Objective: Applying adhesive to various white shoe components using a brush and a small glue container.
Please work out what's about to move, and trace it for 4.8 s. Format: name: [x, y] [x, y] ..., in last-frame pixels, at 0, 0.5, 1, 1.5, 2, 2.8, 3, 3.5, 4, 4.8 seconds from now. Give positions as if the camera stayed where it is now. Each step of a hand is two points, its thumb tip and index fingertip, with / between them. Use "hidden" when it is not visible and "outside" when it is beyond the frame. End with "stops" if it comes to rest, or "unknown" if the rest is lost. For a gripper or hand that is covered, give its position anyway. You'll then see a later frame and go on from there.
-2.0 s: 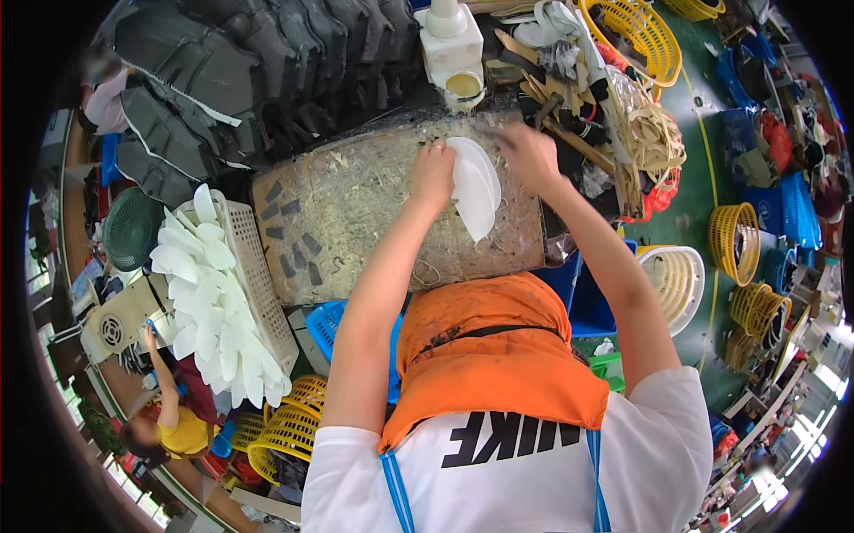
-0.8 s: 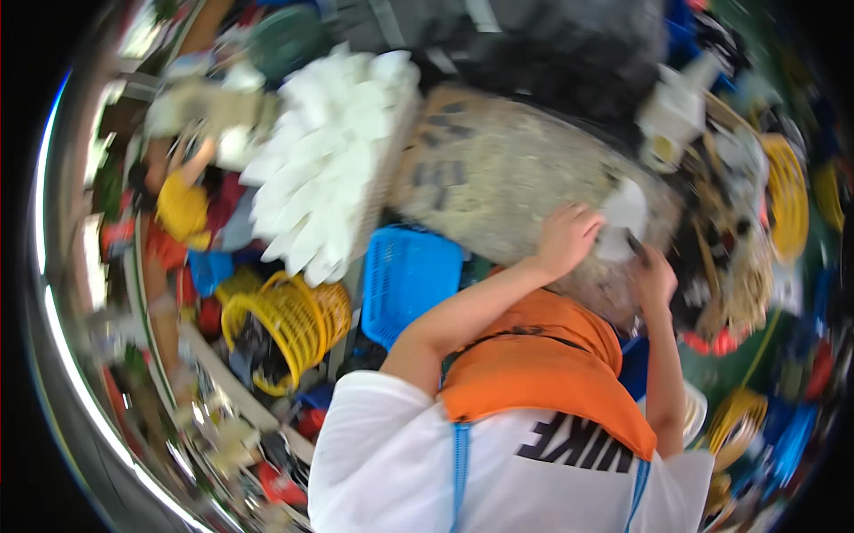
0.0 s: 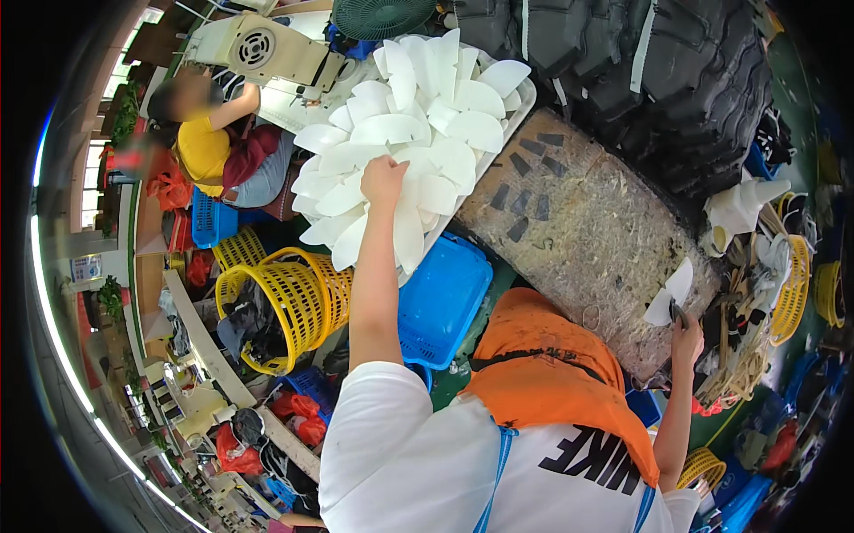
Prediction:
dark glue brush: [678, 313] [678, 315] [678, 314] [677, 310] [688, 293] [715, 262] [743, 256] [705, 323] [684, 330] [674, 292]
white half-moon shoe piece: [360, 157] [389, 131] [398, 130] [398, 130] hidden hidden hidden hidden hidden hidden
white half-moon shoe piece: [679, 280] [679, 280] [679, 280] [679, 280] [679, 280] [679, 280] [679, 280] [671, 298] [683, 307] [671, 294]
left hand: [408, 166]/[396, 170] [409, 140]/[405, 142] [565, 217]/[566, 211] [543, 253]/[552, 240] [569, 238]/[557, 232] [559, 229]/[553, 213] [558, 220]/[544, 213] [666, 268]/[681, 257] [679, 284]/[680, 279] [636, 315]/[643, 311]
right hand: [682, 318]/[684, 317] [682, 319]/[685, 318] [680, 320]/[683, 319] [677, 317]/[680, 318] [689, 294]/[693, 305] [711, 270]/[713, 265] [740, 260]/[742, 252] [700, 325]/[702, 318] [687, 334]/[689, 323] [679, 306]/[672, 297]

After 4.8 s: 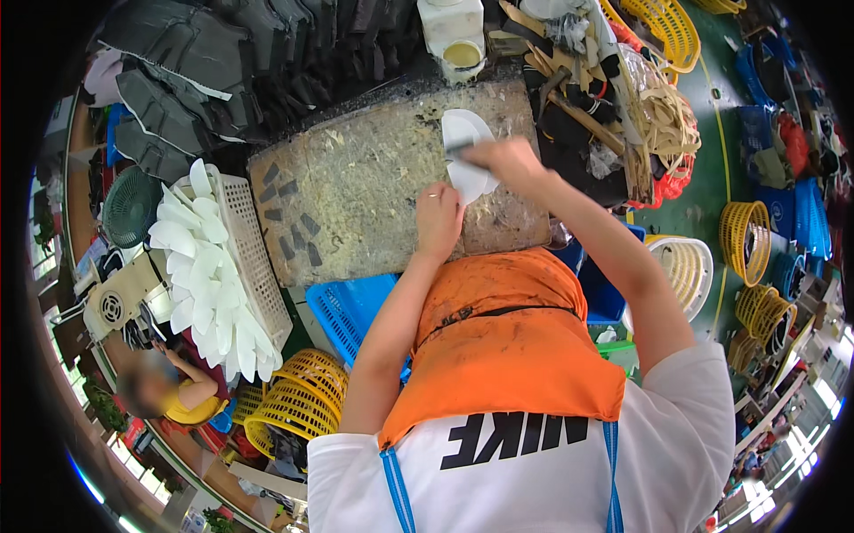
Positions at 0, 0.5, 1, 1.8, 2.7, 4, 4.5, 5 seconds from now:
dark glue brush: [463, 152] [510, 166] [510, 161] [510, 163] [507, 165] [475, 61] [483, 54] [441, 142]
white half-moon shoe piece: [468, 155] [376, 113] [167, 333] [173, 260] [177, 245] hidden hidden hidden
white half-moon shoe piece: [479, 158] [479, 158] [479, 158] [479, 158] [479, 158] [480, 149] [444, 192] [445, 189]
left hand: [460, 204]/[459, 196] [381, 144]/[376, 137] [177, 312]/[175, 311] [163, 269]/[158, 268] [201, 258]/[199, 254] [448, 125]/[451, 113] [428, 221]/[435, 207] [442, 235]/[442, 232]
right hand: [482, 156]/[470, 157] [511, 172]/[515, 166] [513, 162]/[519, 156] [515, 162]/[524, 157] [513, 164]/[519, 160] [488, 73]/[490, 71] [494, 61]/[488, 47] [454, 165]/[452, 158]

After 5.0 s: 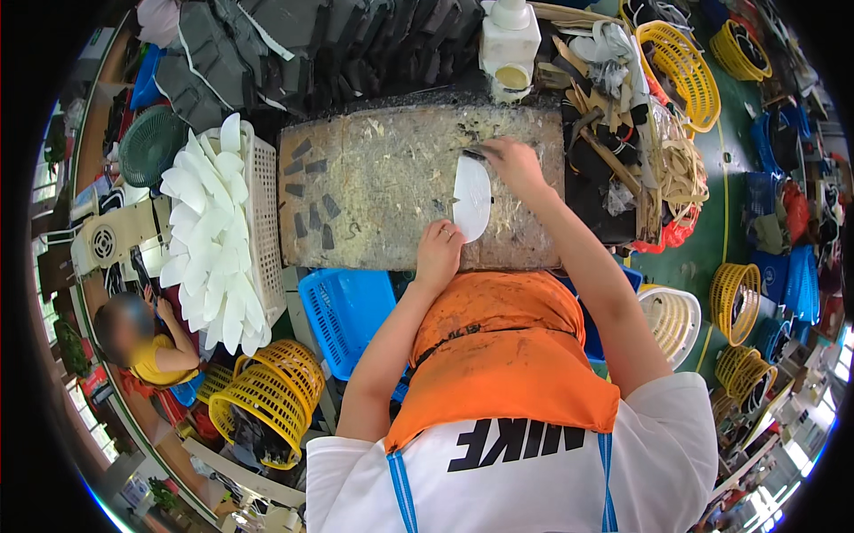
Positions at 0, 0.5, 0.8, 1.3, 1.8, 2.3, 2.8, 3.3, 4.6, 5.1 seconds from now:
dark glue brush: [478, 153] [505, 199] [502, 199] [500, 195] [497, 197] [537, 117] [529, 94] [571, 70] [574, 83] [520, 103]
white half-moon shoe piece: [472, 199] [461, 171] [276, 171] [164, 240] hidden hidden hidden hidden hidden hidden
glue-stained work board: [424, 188] [424, 188] [424, 188] [424, 188] [424, 188] [424, 188] [424, 188] [424, 188] [423, 190] [421, 208]
left hand: [460, 242]/[461, 239] [444, 189]/[444, 185] [253, 207]/[246, 200] [156, 244]/[153, 245] [202, 210]/[195, 207] [415, 233]/[389, 199] [411, 236]/[389, 204] [409, 236]/[387, 203] [407, 246]/[394, 218] [409, 263]/[397, 236]
right hand: [487, 177]/[485, 170] [527, 211]/[517, 195] [518, 198]/[517, 187] [513, 194]/[519, 190] [509, 202]/[517, 203] [538, 131]/[535, 118] [534, 102]/[525, 91] [565, 84]/[564, 75] [567, 85]/[565, 87] [534, 114]/[525, 102]

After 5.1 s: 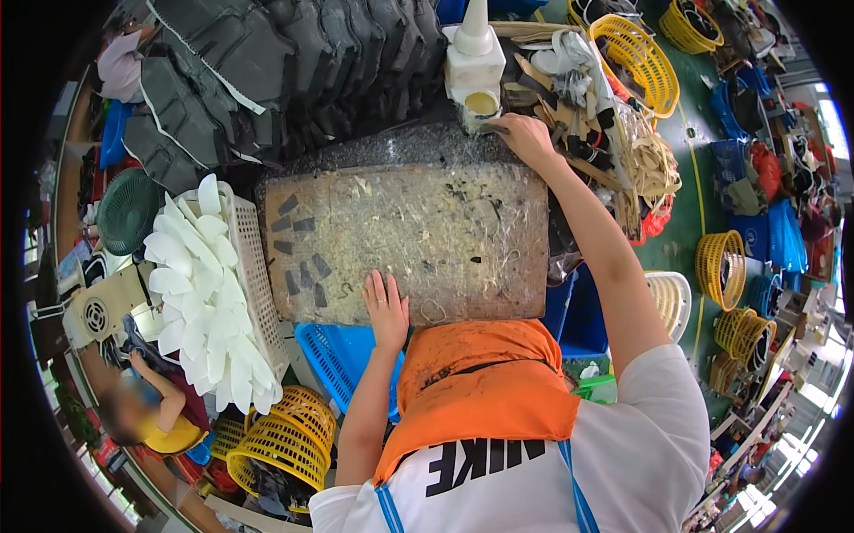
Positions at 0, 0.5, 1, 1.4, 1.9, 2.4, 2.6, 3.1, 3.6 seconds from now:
dark glue brush: [491, 128] [452, 229] [466, 266] [422, 262] [433, 172] [500, 93] [489, 91] [489, 92] hidden
white cone-shaped cap: [475, 25] [475, 25] [475, 25] [475, 25] [475, 25] [475, 25] [475, 25] [479, 22] [473, 61]
left hand: [405, 299]/[390, 275] [407, 293]/[392, 270] [406, 287]/[390, 254] [409, 290]/[396, 280] [412, 289]/[402, 281] [410, 296]/[401, 288] [410, 299]/[401, 292] stops
right hand: [506, 136]/[496, 125] [463, 208]/[471, 215] [484, 251]/[484, 244] [435, 268]/[430, 258] [442, 195]/[438, 185] [501, 88]/[513, 90] [489, 90]/[504, 87] outside [469, 87]/[494, 80]

